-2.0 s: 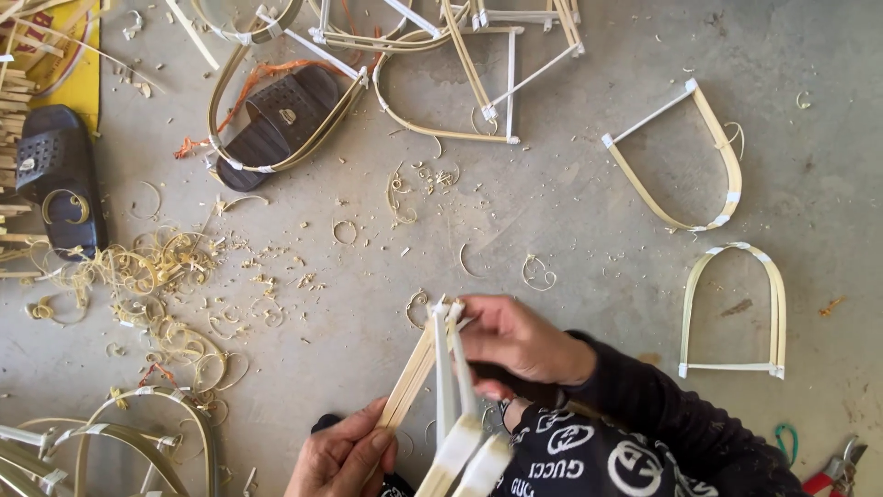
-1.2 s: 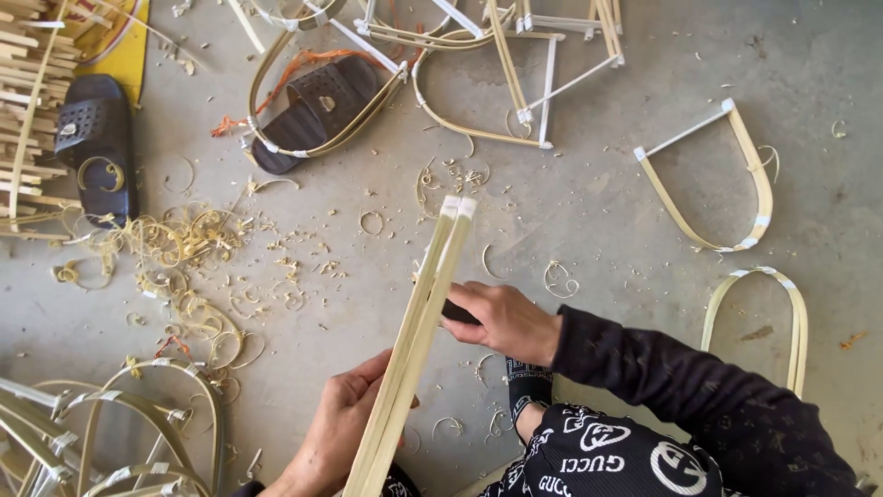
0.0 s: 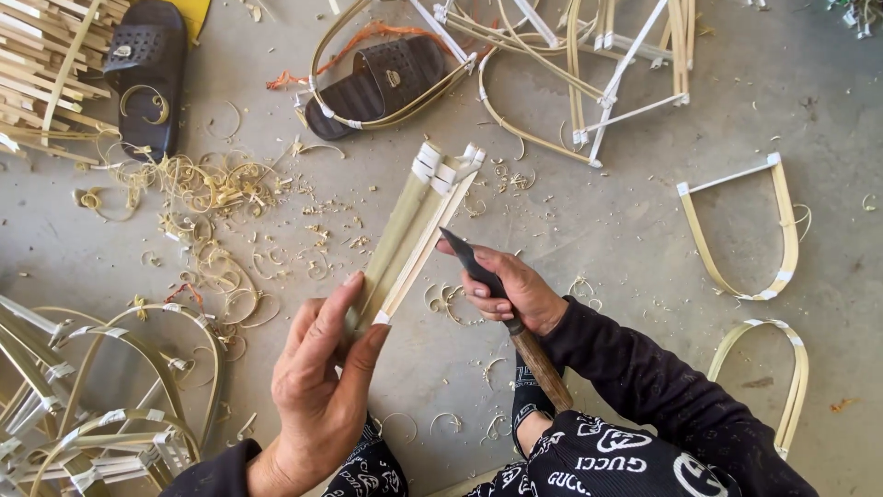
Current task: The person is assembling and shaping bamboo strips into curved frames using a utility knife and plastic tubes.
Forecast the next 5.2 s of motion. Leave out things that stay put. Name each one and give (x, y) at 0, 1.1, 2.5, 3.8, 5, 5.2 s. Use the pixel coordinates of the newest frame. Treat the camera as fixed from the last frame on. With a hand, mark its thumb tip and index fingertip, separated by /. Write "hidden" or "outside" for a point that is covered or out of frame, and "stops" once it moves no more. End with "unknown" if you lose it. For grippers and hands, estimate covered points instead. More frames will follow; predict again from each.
knife with wooden handle: (505, 315) (567, 53) (546, 53) (631, 243) (529, 24) (526, 31)
U-shaped bamboo frame with white crossbar: (414, 242) (826, 183) stops
U-shaped bamboo frame with white crossbar: (386, 62) (386, 62) (384, 25) (385, 107) (337, 117) (333, 127)
U-shaped bamboo frame with white crossbar: (545, 99) (545, 99) outside (545, 126) (713, 185) (713, 185)
left hand: (380, 328)/(353, 275) (392, 254)/(373, 222) (367, 133)/(380, 89) (361, 236)/(367, 219) (341, 249)/(349, 230) (339, 250)/(348, 232)
right hand: (481, 250)/(440, 249) (534, 101)/(593, 24) (559, 75)/(564, 57) (685, 153)/(644, 183) (551, 38)/outside (542, 52)/(539, 21)

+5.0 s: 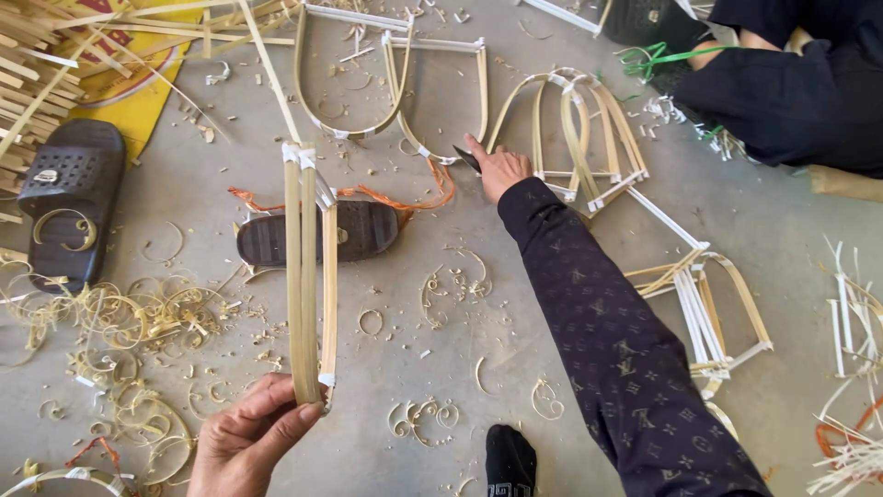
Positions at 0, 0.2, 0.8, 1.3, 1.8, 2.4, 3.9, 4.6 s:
knife with wooden handle: (470, 162) (467, 165) (486, 246) (513, 359) (562, 385) (488, 401) outside outside
U-shaped bamboo frame with white crossbar: (309, 276) (299, 280) (294, 274) (277, 311) stops
U-shaped bamboo frame with white crossbar: (439, 97) (441, 112) (554, 238) (433, 289) (340, 331) (408, 360) (474, 490) (475, 454)
U-shaped bamboo frame with thin white crossbar: (549, 135) (549, 135) (513, 260) (486, 262) (539, 250) (638, 318) stops
left hand: (309, 414)/(317, 389) (304, 412)/(313, 388) (315, 387)/(316, 366) (378, 380)/(352, 338) (432, 408)/(436, 371) (378, 433)/(386, 418) outside outside
right hand: (490, 174)/(469, 136) (482, 182)/(478, 158) (509, 330)/(514, 311) (483, 363)/(482, 353) (527, 364)/(535, 338) (495, 400)/(484, 388) outside/(398, 469) outside/(397, 464)

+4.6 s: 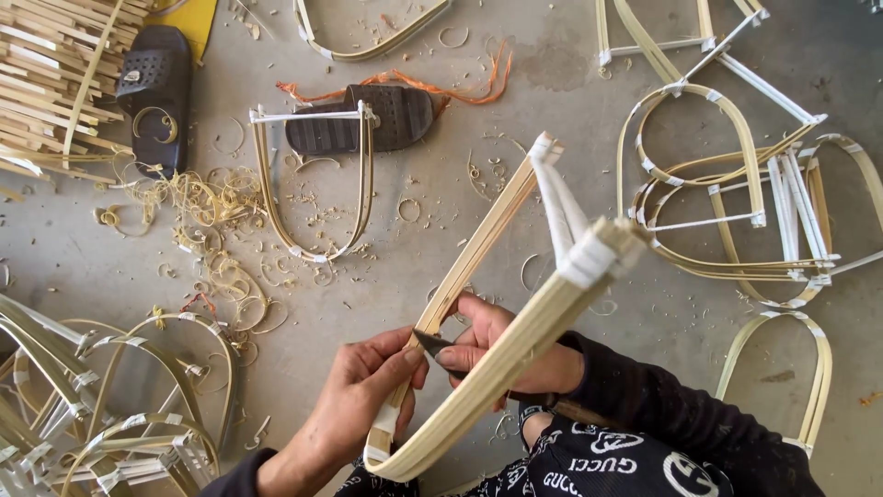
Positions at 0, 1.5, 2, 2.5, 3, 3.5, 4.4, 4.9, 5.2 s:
knife with wooden handle: (462, 364) (514, 387) (532, 382) (527, 376) (452, 312) (401, 240) (505, 345) (486, 390) (499, 358)
U-shaped bamboo frame with white crossbar: (490, 311) (458, 357) (427, 377) (403, 386) (355, 351) (201, 300) (432, 253) (363, 350) (329, 246)
left hand: (416, 350)/(432, 361) (400, 351)/(419, 354) (372, 388)/(394, 389) (349, 397)/(370, 397) (352, 376)/(367, 373) (295, 314)/(316, 301) (352, 387)/(333, 329) (398, 286)/(384, 273) (283, 247)/(289, 242)
right hand: (445, 351)/(431, 323) (451, 349)/(436, 323) (469, 333)/(440, 297) (464, 323)/(433, 307) (438, 324)/(423, 273) (386, 254)/(382, 207) (450, 288)/(415, 286) (417, 371)/(397, 379) (437, 334)/(426, 342)

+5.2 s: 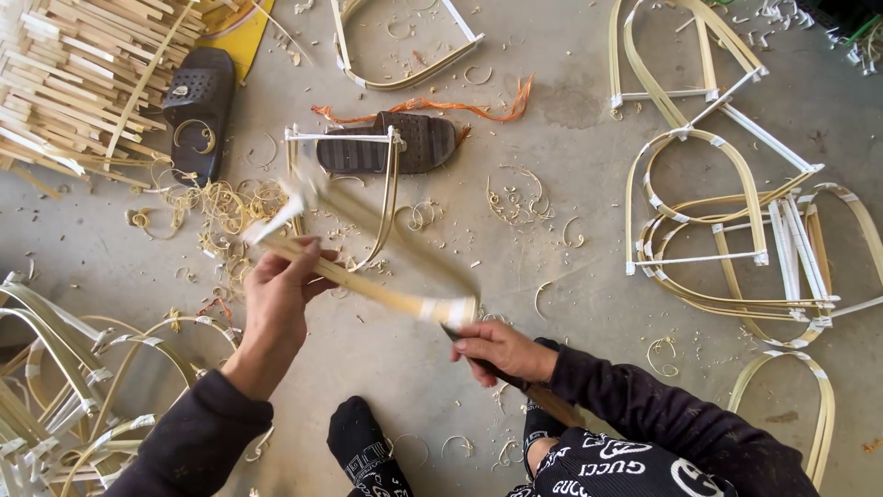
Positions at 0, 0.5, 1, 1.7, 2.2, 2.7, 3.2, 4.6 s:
knife with wooden handle: (517, 381) (490, 330) (560, 353) (530, 401) (528, 387) (515, 388) (497, 376) (510, 390)
U-shaped bamboo frame with white crossbar: (366, 255) (477, 304) (451, 286) (482, 287) (482, 334) (484, 285) (493, 325) (426, 382)
left hand: (324, 252)/(330, 248) (405, 301)/(397, 270) (402, 304)/(427, 305) (419, 295)/(443, 284) (396, 320)/(421, 316) (403, 291)/(428, 287) (393, 310)/(416, 311) (382, 401)/(401, 381)
right hand: (458, 351)/(446, 359) (457, 273)/(435, 271) (487, 285)/(470, 276) (458, 352)/(433, 324) (476, 330)/(460, 304) (445, 350)/(420, 290) (452, 346)/(427, 313) (472, 342)/(457, 336)

